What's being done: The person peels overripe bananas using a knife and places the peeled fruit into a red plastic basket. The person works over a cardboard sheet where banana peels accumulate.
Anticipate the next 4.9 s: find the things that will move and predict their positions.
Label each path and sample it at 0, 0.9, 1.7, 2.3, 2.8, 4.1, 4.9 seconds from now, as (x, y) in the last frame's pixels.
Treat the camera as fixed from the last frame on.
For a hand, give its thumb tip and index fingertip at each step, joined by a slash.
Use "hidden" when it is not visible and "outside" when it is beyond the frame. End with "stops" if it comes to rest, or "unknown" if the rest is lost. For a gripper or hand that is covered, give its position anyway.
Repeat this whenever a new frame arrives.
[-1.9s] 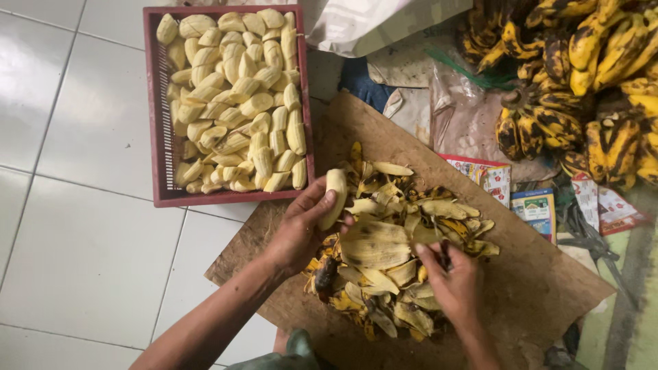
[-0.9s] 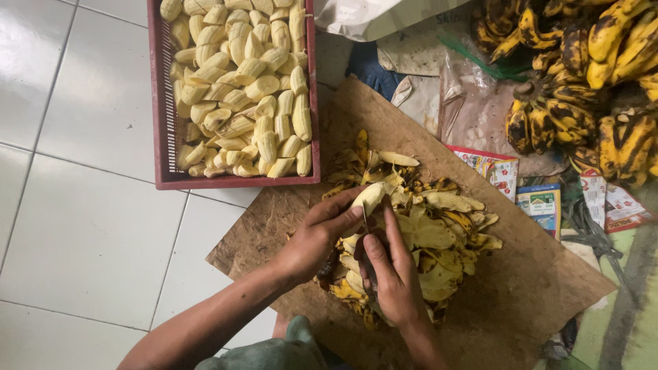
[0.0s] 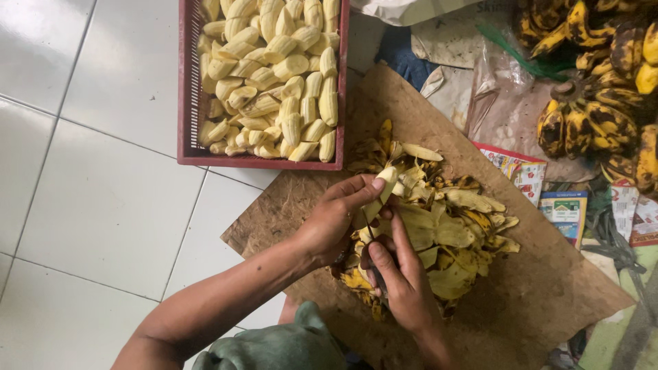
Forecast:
dark-handled knife: (374, 257) (358, 260) (381, 267) (548, 268) (547, 304) (513, 333) (504, 336)
small peeled banana: (377, 195) (235, 102) (220, 12) (258, 11) stops
small ripe banana: hidden hidden hidden hidden hidden (510, 284) (488, 280)
yellow banana peel: hidden hidden hidden hidden hidden (502, 284) (475, 279)
left hand: (378, 181)/(388, 190) (242, 92)/(242, 85) outside (443, 193)/(452, 189) (448, 313)/(497, 280) (491, 298)/(507, 268) (480, 295)/(500, 266)
right hand: (377, 248)/(386, 206) (357, 252)/(369, 216) (388, 249)/(393, 217) (587, 250)/(555, 223) (577, 280)/(549, 258) (535, 320)/(526, 286) (531, 321)/(507, 312)

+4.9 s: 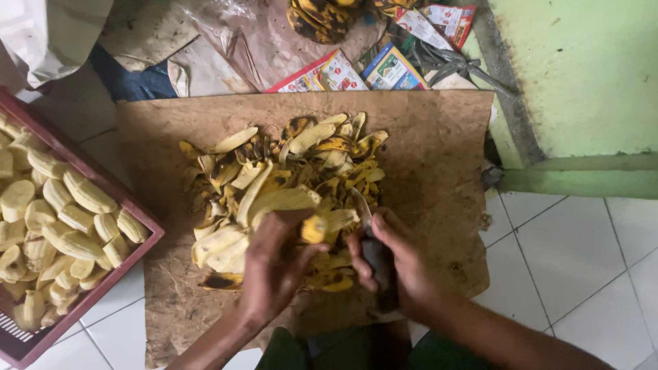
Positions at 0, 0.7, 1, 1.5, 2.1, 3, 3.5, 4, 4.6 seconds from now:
dark-handled knife: (374, 250) (367, 242) (382, 241) (330, 186) (286, 277) (214, 299) (222, 294) (221, 306) (228, 286)
small ripe banana: (314, 229) (328, 236) (327, 248) (285, 256) (245, 250) (203, 236) (215, 240) (197, 236) (196, 241)
yellow banana peel: (315, 230) (325, 238) (331, 232) (305, 205) (274, 203) (274, 203) (274, 203) (274, 203) hidden
left hand: (321, 244)/(309, 211) (326, 255)/(324, 219) (342, 263)/(307, 209) (282, 278)/(270, 257) (230, 278)/(219, 248) (148, 287)/(159, 245) (159, 278)/(181, 251) (131, 272)/(158, 254) (131, 280)/(157, 259)
right hand: (380, 221)/(367, 225) (365, 242)/(336, 218) (356, 221)/(335, 212) (318, 202)/(316, 180) (272, 262)/(257, 252) (195, 292)/(191, 234) (200, 285)/(194, 233) (203, 303)/(198, 245) (217, 298)/(207, 248)

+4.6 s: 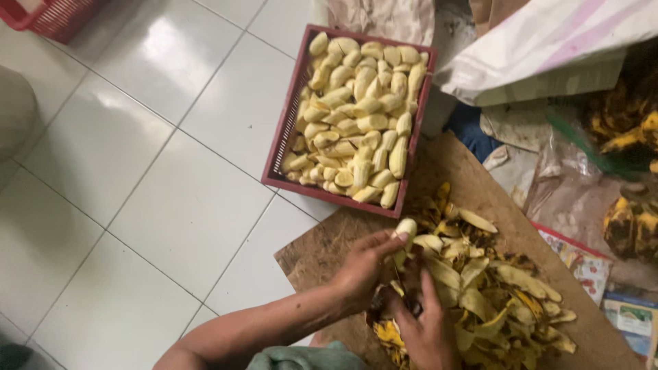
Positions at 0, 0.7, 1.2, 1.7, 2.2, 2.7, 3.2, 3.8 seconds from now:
dark-handled knife: (405, 296) (461, 322) (552, 344) outside (508, 349) (498, 315) (513, 365) (509, 322)
small ripe banana: (402, 243) (314, 60) (323, 67) stops
small yellow banana: hidden hidden hidden hidden (522, 289) (499, 280) (475, 261) (489, 284)
left hand: (401, 233)/(409, 236) (313, 19)/(311, 13) (368, 60)/(362, 14) (503, 269)/(515, 266) (506, 299)/(536, 284) (482, 291)/(508, 271) (473, 281)/(486, 257) (485, 302)/(504, 280)
right hand: (394, 294)/(420, 260) (442, 325)/(463, 288) (548, 335)/(550, 301) (633, 366)/(598, 338) (536, 336)/(534, 311) (502, 312)/(513, 293) (543, 332)/(520, 324) (511, 327)/(504, 287)

